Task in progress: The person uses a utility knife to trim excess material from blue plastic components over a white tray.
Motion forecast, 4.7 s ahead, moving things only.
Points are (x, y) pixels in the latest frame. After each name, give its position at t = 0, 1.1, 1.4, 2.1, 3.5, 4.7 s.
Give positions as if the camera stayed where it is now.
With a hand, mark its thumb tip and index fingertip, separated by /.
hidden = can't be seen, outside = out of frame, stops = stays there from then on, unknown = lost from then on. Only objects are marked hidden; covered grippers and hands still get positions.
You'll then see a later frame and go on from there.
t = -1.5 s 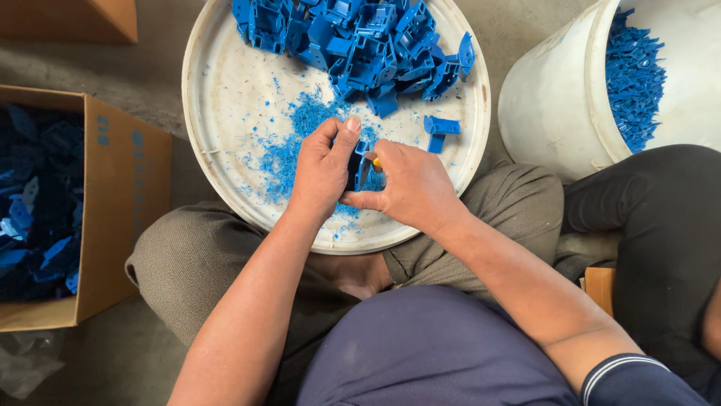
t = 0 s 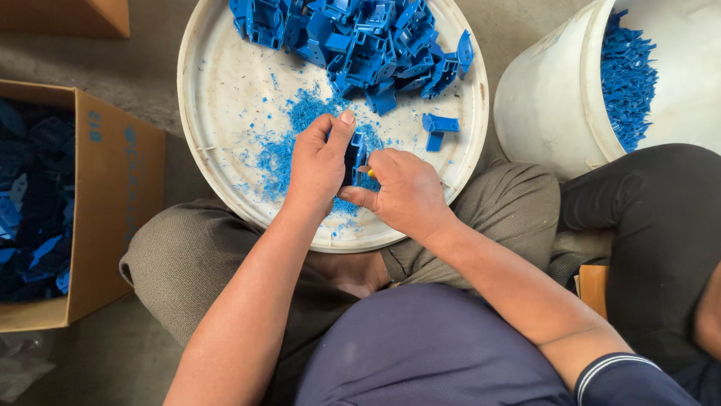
blue plastic component: (356, 159) (343, 145) (337, 134) (345, 143) (356, 158) (367, 154)
yellow-handled utility knife: (371, 173) (375, 170) (381, 164) (377, 153) (380, 171) (391, 162)
left hand: (347, 114)/(347, 145) (312, 115)/(321, 123) (318, 109)/(317, 111) (341, 110)/(332, 126) (370, 125)/(349, 142) (364, 125)/(363, 141)
right hand: (339, 201)/(376, 178) (349, 172)/(375, 179) (351, 186)/(375, 172) (346, 182)/(378, 159) (353, 200)/(385, 171) (361, 184)/(386, 167)

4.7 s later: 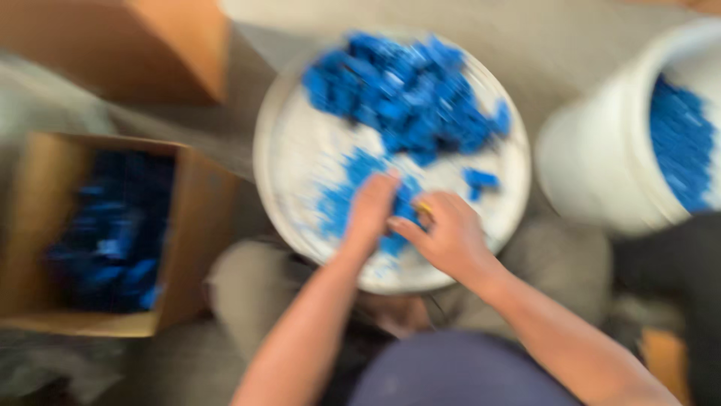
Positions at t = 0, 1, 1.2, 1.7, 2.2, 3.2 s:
blue plastic component: (402, 201) (388, 222) (390, 244) (389, 236) stops
yellow-handled utility knife: (422, 209) (412, 224) (412, 234) (402, 229) (404, 233) (404, 240)
left hand: (400, 176)/(399, 190) (377, 194)/(375, 198) (386, 210)/(385, 210) (389, 204)/(385, 200) stops
right hand: (395, 227)/(418, 213) (391, 250)/(411, 230) (394, 271)/(409, 234) (380, 261)/(402, 231) (380, 257)/(405, 237) (379, 257)/(409, 245)

